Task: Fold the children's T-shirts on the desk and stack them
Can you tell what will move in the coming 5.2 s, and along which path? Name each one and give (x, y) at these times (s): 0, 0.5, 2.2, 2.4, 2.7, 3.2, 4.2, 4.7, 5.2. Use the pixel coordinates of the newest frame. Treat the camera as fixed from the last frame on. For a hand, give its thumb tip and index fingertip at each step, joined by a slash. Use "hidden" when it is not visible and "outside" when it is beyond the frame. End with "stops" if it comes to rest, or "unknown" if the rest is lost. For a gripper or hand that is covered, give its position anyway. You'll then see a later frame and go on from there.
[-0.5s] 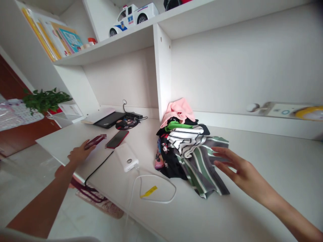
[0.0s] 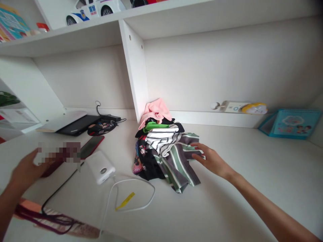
white power bank: (100, 167) (100, 167) (100, 167) (105, 159) (121, 151) (130, 144) (128, 148) stops
white cable with yellow tag: (126, 197) (126, 197) (126, 197) (126, 197) (126, 197) (126, 197) (102, 185) (100, 195) (100, 195)
green and gray striped T-shirt: (179, 163) (182, 162) (228, 169) (226, 166) (226, 166) (225, 166) (230, 169) stops
right hand: (194, 154)/(190, 146) (184, 157)/(178, 150) (262, 167)/(252, 153) (259, 169)/(251, 157) (259, 170)/(250, 157) (259, 171)/(249, 158) (124, 169)/(127, 168) unknown

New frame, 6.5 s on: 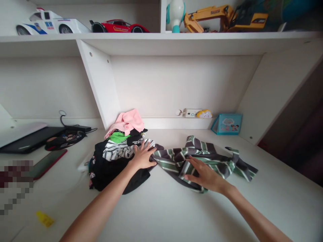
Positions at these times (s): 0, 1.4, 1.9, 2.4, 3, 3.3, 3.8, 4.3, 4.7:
green and gray striped T-shirt: (199, 163) (209, 169) (226, 119) (221, 135) (216, 141) (208, 183) (196, 177) (195, 174) (193, 174)
white T-shirt with black stripes: (124, 150) (118, 155) stops
black printed T-shirt: (111, 171) (92, 176) stops
left hand: (155, 162)/(157, 148) (170, 173)/(174, 174) (142, 76)/(142, 75) (140, 40)/(133, 43) (167, 147)/(168, 147) (175, 234)/(182, 225) (180, 159)/(175, 149) unknown
right hand: (190, 175)/(187, 161) (246, 181)/(236, 178) outside outside (306, 141)/(311, 138) unknown

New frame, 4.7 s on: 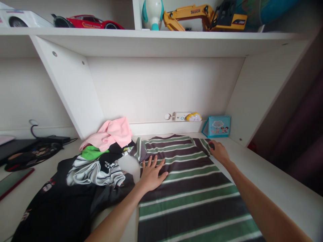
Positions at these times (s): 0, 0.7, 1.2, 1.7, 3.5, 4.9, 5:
green and gray striped T-shirt: (186, 185) (187, 185) (189, 183) (190, 192) (194, 200) (200, 201) (200, 202)
left hand: (168, 173)/(165, 160) (174, 178)/(170, 163) (171, 177)/(164, 160) (160, 166)/(153, 156) (135, 159)/(139, 148) (161, 142)/(156, 135) (161, 147)/(158, 140)
right hand: (214, 149)/(211, 144) (181, 147)/(183, 143) (152, 148)/(154, 142) (158, 216)/(155, 189) unknown

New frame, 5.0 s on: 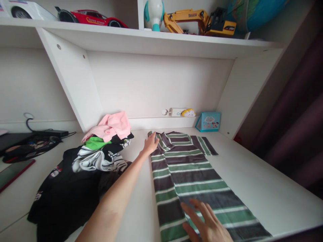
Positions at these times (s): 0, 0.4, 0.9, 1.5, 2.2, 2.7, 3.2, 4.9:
green and gray striped T-shirt: (192, 183) (187, 184) (176, 180) (175, 176) (176, 175) (180, 182) (178, 183) (166, 183)
left hand: (159, 139)/(156, 133) (151, 145)/(148, 137) (144, 149)/(143, 143) (144, 150)/(143, 144) (143, 150)/(142, 144) (153, 151)/(155, 144) (153, 150)/(154, 141) (177, 150)/(173, 142)
right hand: (181, 225)/(176, 207) (151, 237)/(145, 215) (159, 141)/(161, 142) (160, 135)/(161, 134) (144, 149)/(143, 148) (197, 144)/(200, 143) (186, 132)/(188, 131) unknown

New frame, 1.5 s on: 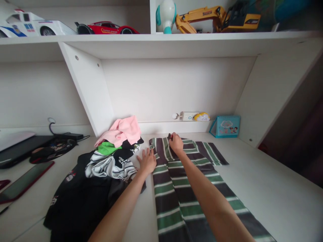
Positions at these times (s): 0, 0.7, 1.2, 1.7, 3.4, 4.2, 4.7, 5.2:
green and gray striped T-shirt: (189, 187) (191, 187) (196, 196) (194, 196) (180, 194) (178, 184) (177, 178) (174, 175)
left hand: (154, 156)/(153, 149) (154, 155)/(153, 149) (165, 157)/(167, 150) (165, 156)/(166, 147) (191, 158)/(185, 148) unknown
right hand: (171, 140)/(172, 139) (155, 155)/(154, 154) (215, 152)/(217, 151) (201, 138)/(203, 137) unknown

